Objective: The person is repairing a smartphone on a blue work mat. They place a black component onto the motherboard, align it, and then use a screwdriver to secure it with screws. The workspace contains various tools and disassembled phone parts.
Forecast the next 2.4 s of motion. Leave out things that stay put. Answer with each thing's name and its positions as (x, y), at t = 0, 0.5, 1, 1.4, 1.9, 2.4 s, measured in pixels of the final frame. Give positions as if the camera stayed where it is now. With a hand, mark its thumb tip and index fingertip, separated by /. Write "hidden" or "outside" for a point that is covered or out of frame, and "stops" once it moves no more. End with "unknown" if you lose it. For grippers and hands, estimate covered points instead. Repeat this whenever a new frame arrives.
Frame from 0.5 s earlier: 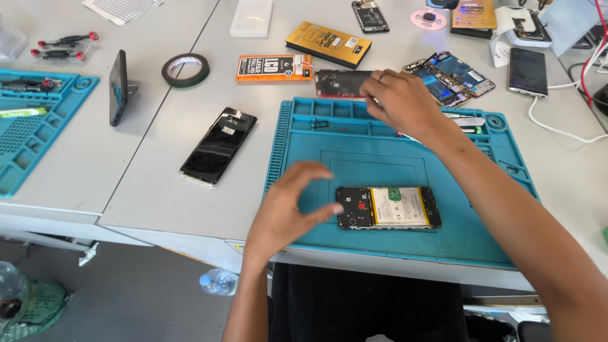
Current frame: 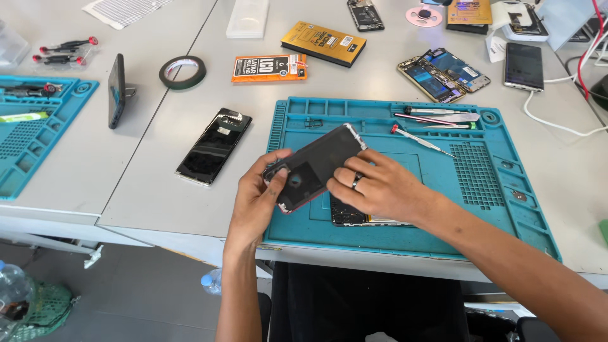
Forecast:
black phone back cover with red edge: (314, 168) (317, 175) (259, 188) (286, 198) (327, 205) (330, 178)
tiny thin phone part: (337, 126) (337, 126) (337, 126) (333, 131) (328, 138) (321, 146)
left hand: (280, 171)/(285, 153) (280, 176)/(282, 159) (226, 170)/(212, 155) (247, 174)/(247, 160) (283, 181)/(286, 162) (295, 181)/(293, 157)
right hand: (337, 187)/(336, 183) (356, 153)/(351, 142) (359, 122)/(352, 119) (343, 124)/(345, 126) (339, 129)/(344, 128) (320, 150)/(316, 145)

